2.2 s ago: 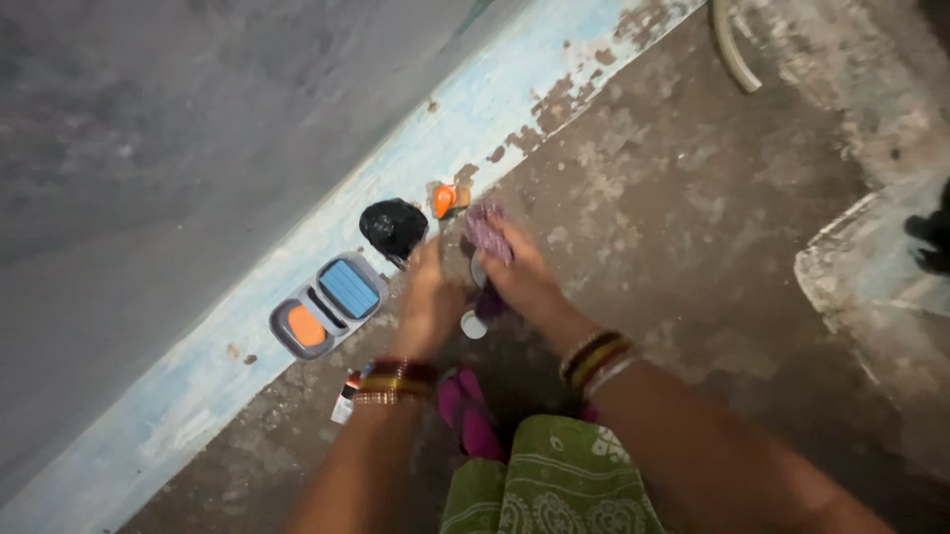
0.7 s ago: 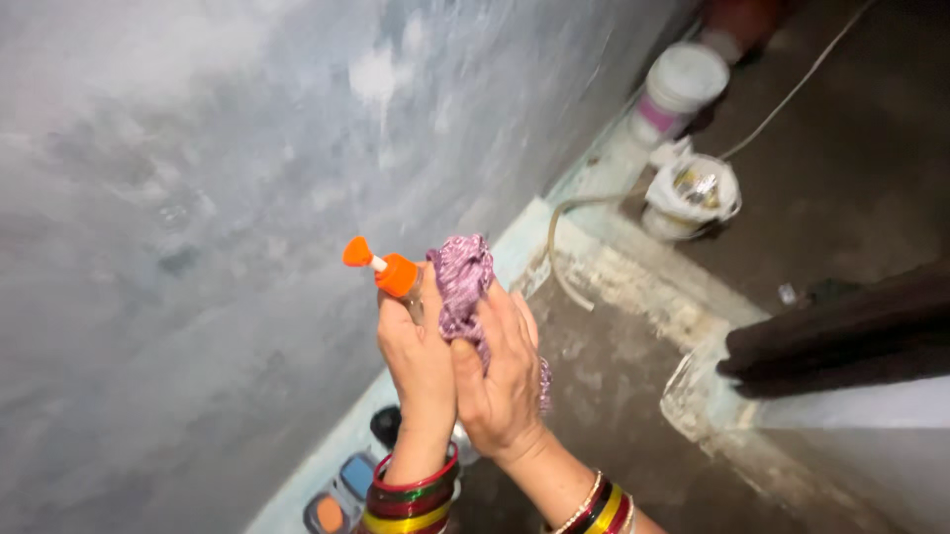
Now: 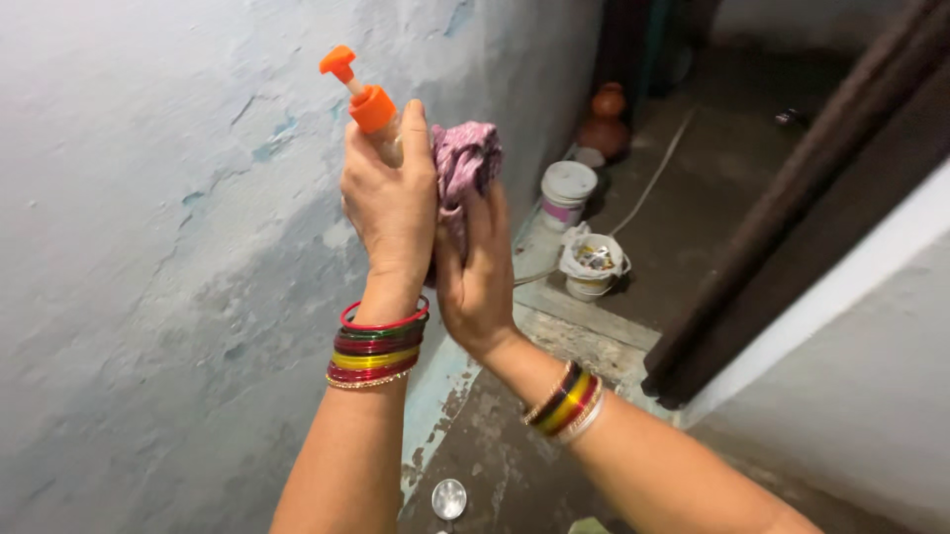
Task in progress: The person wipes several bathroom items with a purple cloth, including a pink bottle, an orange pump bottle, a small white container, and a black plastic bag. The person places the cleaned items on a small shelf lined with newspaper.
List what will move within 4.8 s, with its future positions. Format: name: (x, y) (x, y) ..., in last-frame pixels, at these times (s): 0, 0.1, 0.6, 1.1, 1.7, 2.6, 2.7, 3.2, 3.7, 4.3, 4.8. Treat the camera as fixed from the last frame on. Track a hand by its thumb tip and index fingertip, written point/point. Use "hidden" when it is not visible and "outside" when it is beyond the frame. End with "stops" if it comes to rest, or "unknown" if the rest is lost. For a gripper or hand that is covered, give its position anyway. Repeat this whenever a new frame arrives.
clear soap bottle with orange pump: (401, 166) (422, 156) (493, 119) (498, 104) (493, 109) (518, 121) (524, 108) (630, 132) (765, 72) (726, 149) (650, 165)
purple cloth: (463, 178) (487, 153) (494, 255) (548, 67) (545, 78) (566, 157) (562, 154) (647, 197) (759, 196) outside (730, 36)
left hand: (417, 115)/(390, 124) (449, 99)/(413, 105) (513, 56)/(468, 34) (483, 52)/(512, 64) (486, 59)/(507, 64) (547, 95)/(509, 61) (553, 81)/(540, 59) (626, 80)/(653, 93) (838, 54)/(785, 10) (776, 148)/(745, 97) (677, 184)/(653, 133)
right hand: (452, 222)/(470, 184) (487, 177)/(490, 159) (525, 149)/(494, 147) (520, 83)/(532, 59) (526, 102)/(531, 91) (534, 151)/(553, 134) (533, 156)/(556, 131) (714, 78)/(653, 94) (842, 129)/(784, 111) outside (697, 71)/(746, 14)

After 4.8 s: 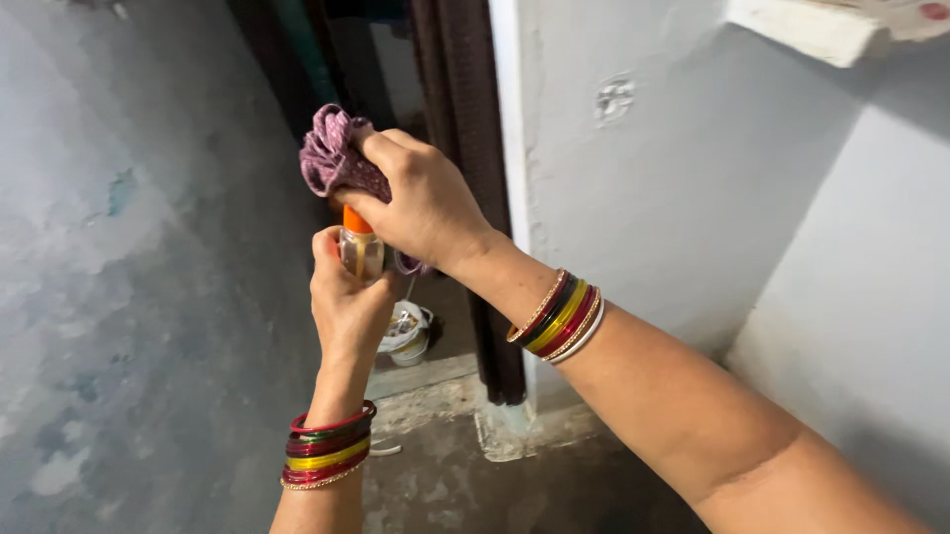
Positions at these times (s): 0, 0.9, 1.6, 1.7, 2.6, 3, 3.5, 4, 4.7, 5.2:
clear soap bottle with orange pump: (365, 261) (304, 312) (320, 362) (319, 369) (353, 294) (369, 261) (382, 248) (338, 215) (369, 178) (563, 143)
purple cloth: (344, 163) (304, 194) (331, 292) (331, 306) (303, 212) (334, 179) (367, 182) (390, 198) (467, 271) (599, 151)
left hand: (394, 264)/(354, 236) (324, 305)/(279, 285) (333, 347)/(351, 328) (330, 354)/(357, 331) (345, 327)/(378, 295) (344, 282)/(367, 277) (393, 299)/(373, 253) (339, 243)/(363, 222) (399, 176)/(382, 177) (560, 149)/(561, 123)
right hand: (338, 195)/(345, 146) (294, 194)/(305, 161) (275, 295)/(274, 275) (281, 298)/(279, 277) (326, 210)/(330, 205) (345, 179)/(358, 165) (377, 164)/(389, 167) (372, 213)/(374, 203) (462, 228)/(462, 216) (613, 145)/(602, 119)

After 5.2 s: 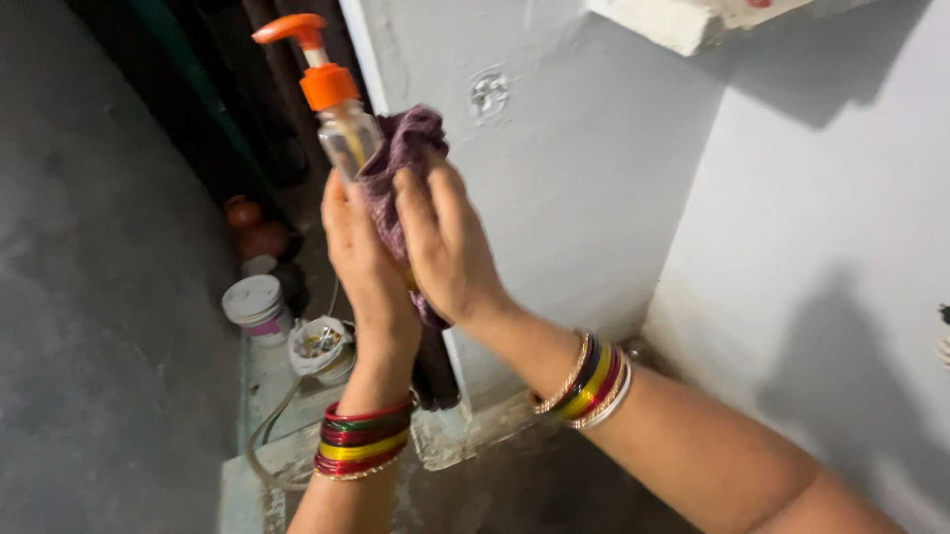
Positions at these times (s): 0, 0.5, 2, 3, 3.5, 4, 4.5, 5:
clear soap bottle with orange pump: (361, 178) (438, 139) (489, 1) outside outside outside outside outside
purple cloth: (398, 185) (485, 245) (570, 147) outside outside outside outside outside
left hand: (352, 188)/(361, 154) (442, 142)/(421, 108) (520, 6)/outside outside outside outside outside outside
right hand: (404, 180)/(400, 147) (493, 179)/(461, 170) (525, 104)/(525, 62) outside outside outside outside outside

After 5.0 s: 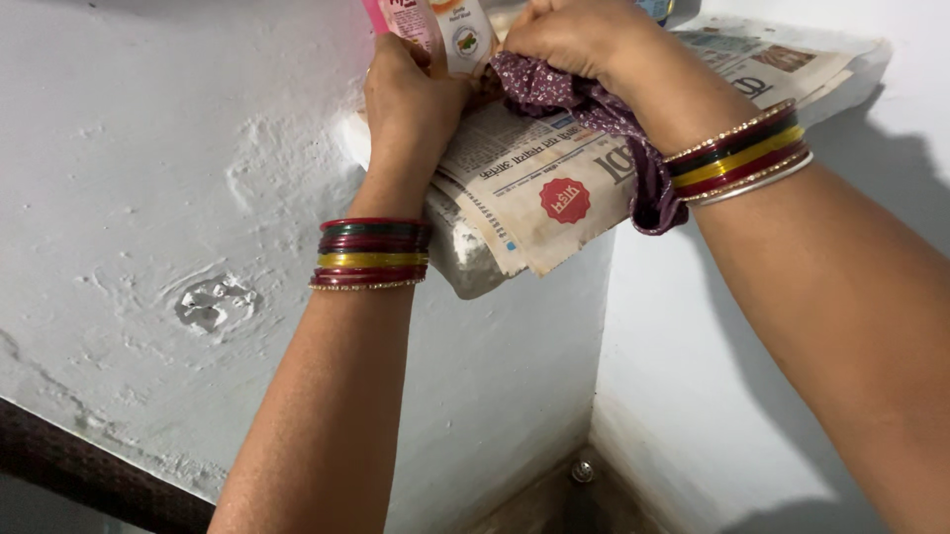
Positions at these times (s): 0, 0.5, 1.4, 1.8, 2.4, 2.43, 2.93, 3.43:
clear soap bottle with orange pump: (465, 33) (471, 34) (512, 1) (497, 10) (492, 25) (492, 26) (493, 25) (488, 18)
left hand: (468, 83)/(419, 60) (476, 75)/(424, 53) (500, 40)/(469, 11) (504, 44)/(463, 16) (503, 48)/(475, 38) (503, 48)/(475, 37) (501, 50)/(477, 39) (507, 44)/(468, 34)
right hand: (499, 48)/(513, 57) (501, 51)/(506, 59) (543, 23)/(557, 36) (529, 42)/(543, 52) (522, 52)/(536, 60) (522, 51)/(536, 59) (522, 49)/(535, 56) (520, 40)/(532, 47)

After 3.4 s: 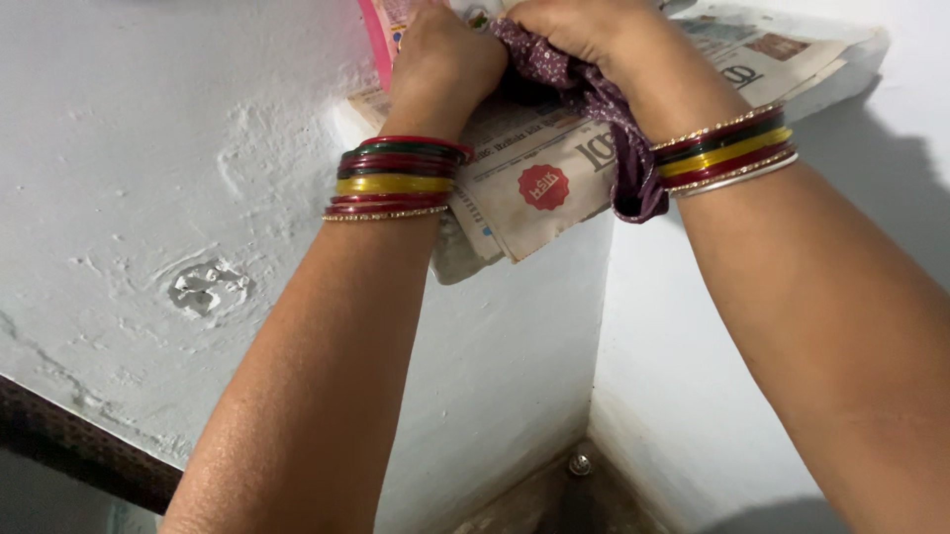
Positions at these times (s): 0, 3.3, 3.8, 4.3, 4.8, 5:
purple cloth: (582, 92) hidden hidden hidden (293, 528) outside

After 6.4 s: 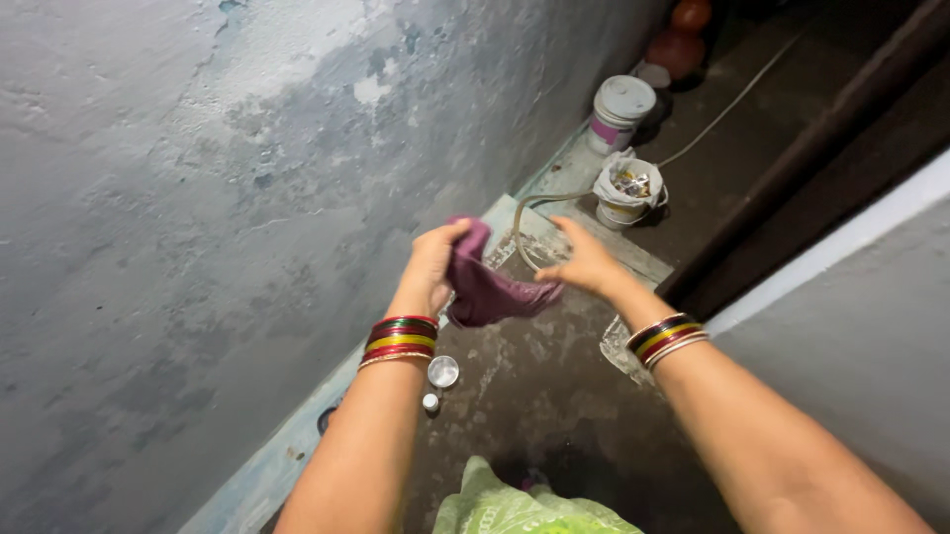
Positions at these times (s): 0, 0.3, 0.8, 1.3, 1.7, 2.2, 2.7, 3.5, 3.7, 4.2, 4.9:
purple cloth: (490, 285) (507, 235) (421, 245) (357, 264) (391, 308) (479, 403) (476, 414) (473, 342) (471, 340) (489, 304) (537, 213)
small round white container: (442, 371) (442, 371) (442, 371) (442, 371) (442, 371) (442, 371) (442, 371) (442, 371) (457, 358) (463, 318) (474, 254)
left hand: (461, 221)/(467, 222) (503, 187)/(515, 185) (356, 270)/(363, 273) (321, 266)/(343, 257) (380, 306)/(394, 300) (466, 407)/(475, 403) (462, 416)/(463, 418) (435, 352)/(437, 358) (436, 338)/(434, 346) (457, 290)/(447, 298) (441, 215)/(472, 215)
right hand: (537, 272)/(554, 216) (486, 306)/(480, 267) (459, 215)/(433, 225) (375, 264)/(370, 269) (387, 278)/(386, 288) (463, 375)/(461, 378) (465, 389)/(464, 396) (468, 336)/(470, 334) (466, 332)/(464, 337) (483, 299)/(481, 297) (524, 214)/(545, 185)

